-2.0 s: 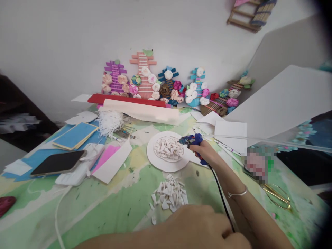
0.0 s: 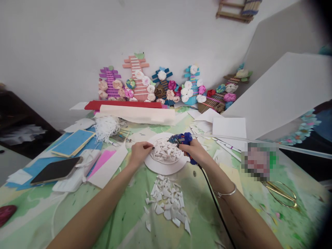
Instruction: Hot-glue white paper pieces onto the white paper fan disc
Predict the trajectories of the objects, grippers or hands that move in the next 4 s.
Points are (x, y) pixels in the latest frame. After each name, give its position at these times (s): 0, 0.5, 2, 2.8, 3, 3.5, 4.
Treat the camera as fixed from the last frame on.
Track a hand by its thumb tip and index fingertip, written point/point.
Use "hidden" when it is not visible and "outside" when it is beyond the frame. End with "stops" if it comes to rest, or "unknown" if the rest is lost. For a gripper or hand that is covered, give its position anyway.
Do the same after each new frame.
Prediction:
left hand: (152, 147)/(153, 147) (154, 149)/(159, 148) (151, 184)/(152, 189) (167, 148)/(169, 146) (165, 146)/(168, 145) stops
right hand: (179, 147)/(182, 151) (179, 148)/(181, 153) (184, 150)/(186, 155) (187, 148)/(189, 154) stops

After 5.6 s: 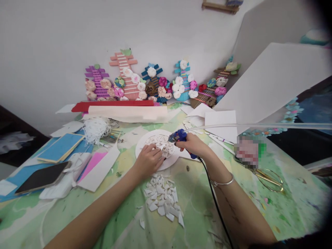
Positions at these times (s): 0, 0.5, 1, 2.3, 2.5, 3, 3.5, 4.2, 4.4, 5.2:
blue hot glue gun: (179, 136) (178, 139) (176, 141) (176, 145) (178, 142) (179, 140) (180, 138) (176, 140) (176, 139) (180, 136)
left hand: (163, 158)/(163, 155) (167, 199)/(172, 188) (160, 186)/(165, 185) (159, 160)/(163, 159) (161, 160)/(164, 159) (159, 160)/(164, 158) (155, 161)/(155, 161) (155, 164)/(154, 164) (154, 159)/(155, 158) (159, 148)/(161, 148)
right hand: (178, 144)/(180, 149) (177, 147)/(180, 152) (175, 149)/(182, 152) (176, 154)/(183, 157) (177, 151)/(185, 155) (177, 149)/(184, 154) (178, 147)/(182, 152) (174, 147)/(180, 152) (174, 146)/(180, 151) (177, 143)/(182, 150)

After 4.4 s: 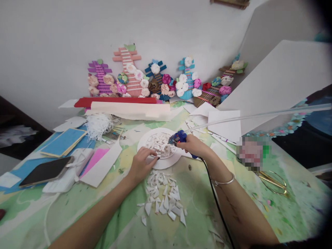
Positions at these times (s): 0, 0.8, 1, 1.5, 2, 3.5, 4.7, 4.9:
blue hot glue gun: (179, 138) (184, 135) (180, 137) (179, 139) (186, 134) (183, 138) (179, 140) (180, 139)
left hand: (157, 157)/(158, 156) (161, 146)/(164, 147) (159, 155)/(162, 154) (156, 181)/(158, 184) (163, 152)/(167, 152) (165, 149)/(164, 151) (165, 153)/(166, 154) (167, 154)/(167, 156)
right hand: (177, 144)/(183, 149) (181, 142)/(185, 149) (179, 145)/(183, 151) (177, 147)/(182, 153) (183, 141)/(186, 147) (181, 147)/(186, 152) (178, 149)/(183, 154) (179, 149)/(184, 153)

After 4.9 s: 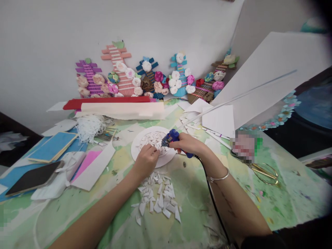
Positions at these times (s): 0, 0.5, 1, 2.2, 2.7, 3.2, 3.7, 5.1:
blue hot glue gun: (172, 137) (173, 136) (174, 133) (174, 133) (173, 133) (178, 129) (174, 140) (199, 168)
white paper fan disc: (154, 147) (154, 147) (154, 147) (154, 147) (154, 147) (154, 147) (154, 146) (159, 181)
pile of white paper pieces: (158, 194) (158, 194) (158, 194) (125, 184) (121, 189) (119, 184) (117, 179) hidden
left hand: (161, 153)/(161, 154) (160, 153)/(160, 155) (160, 154)/(163, 153) (142, 184)/(143, 185) (183, 216)/(189, 193) (144, 181)/(145, 184) (145, 178)/(150, 172) (123, 175)/(128, 169)
right hand: (171, 146)/(176, 151) (171, 145)/(176, 151) (173, 142)/(177, 147) (171, 142)/(176, 148) (171, 142)/(176, 148) (173, 143)/(177, 142) (175, 149)/(175, 145) (201, 182)/(201, 174)

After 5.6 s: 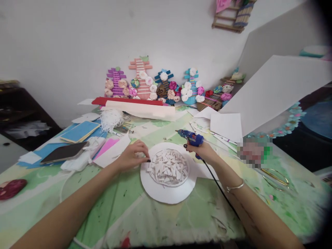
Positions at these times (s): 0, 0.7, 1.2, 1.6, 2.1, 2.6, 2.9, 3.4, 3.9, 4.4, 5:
blue hot glue gun: (192, 138) (195, 144) (188, 150) (184, 157) (183, 159) (189, 154) stops
left hand: (150, 160)/(148, 160) (150, 170)/(150, 169) (152, 158)/(152, 156) (157, 160)/(156, 156) (155, 159)/(155, 157) (152, 168)/(154, 169) (151, 170)/(156, 172) (151, 172)/(154, 175) (152, 175)/(154, 177) (158, 172)/(158, 165) (153, 169)/(155, 165)
right hand: (187, 147)/(188, 149) (186, 149)/(189, 153) (182, 157)/(187, 163) (177, 165)/(181, 170) (177, 167)/(174, 162) (180, 161)/(177, 155) stops

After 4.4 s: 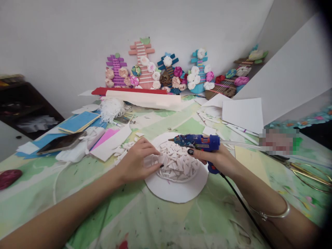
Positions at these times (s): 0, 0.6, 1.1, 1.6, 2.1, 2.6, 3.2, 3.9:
blue hot glue gun: (200, 142) (199, 143) (196, 146) (189, 150) (191, 149) (196, 144) (196, 144) (200, 142)
left hand: (161, 163)/(162, 156) (157, 160)/(158, 156) (156, 158)/(157, 154) (155, 158)/(158, 155) (156, 158)/(158, 155) (159, 157)/(161, 155) (158, 157)/(168, 151) (158, 156)/(168, 151)
right hand: (190, 151)/(186, 145) (189, 152)/(185, 145) (188, 155)/(194, 160) (182, 160)/(196, 170) (184, 158)/(194, 164) (189, 153)/(196, 157) (190, 154)/(197, 159) (192, 151)/(198, 154)

